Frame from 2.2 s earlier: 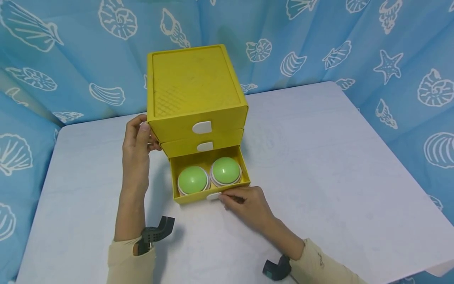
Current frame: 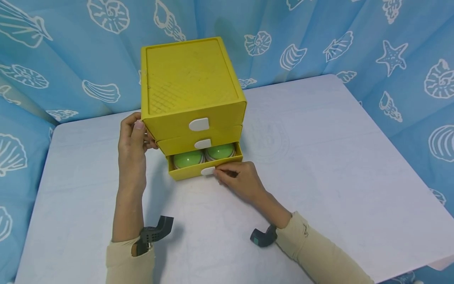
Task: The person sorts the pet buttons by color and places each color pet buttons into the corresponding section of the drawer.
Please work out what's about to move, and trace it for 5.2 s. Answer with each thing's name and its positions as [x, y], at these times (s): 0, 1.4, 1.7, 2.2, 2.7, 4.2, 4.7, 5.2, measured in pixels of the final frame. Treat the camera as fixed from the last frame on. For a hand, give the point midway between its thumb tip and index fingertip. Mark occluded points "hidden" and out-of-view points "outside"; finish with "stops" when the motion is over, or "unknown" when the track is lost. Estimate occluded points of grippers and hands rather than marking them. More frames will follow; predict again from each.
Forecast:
right hand: [219, 172] [217, 167] [216, 166] [216, 165] [216, 164] stops

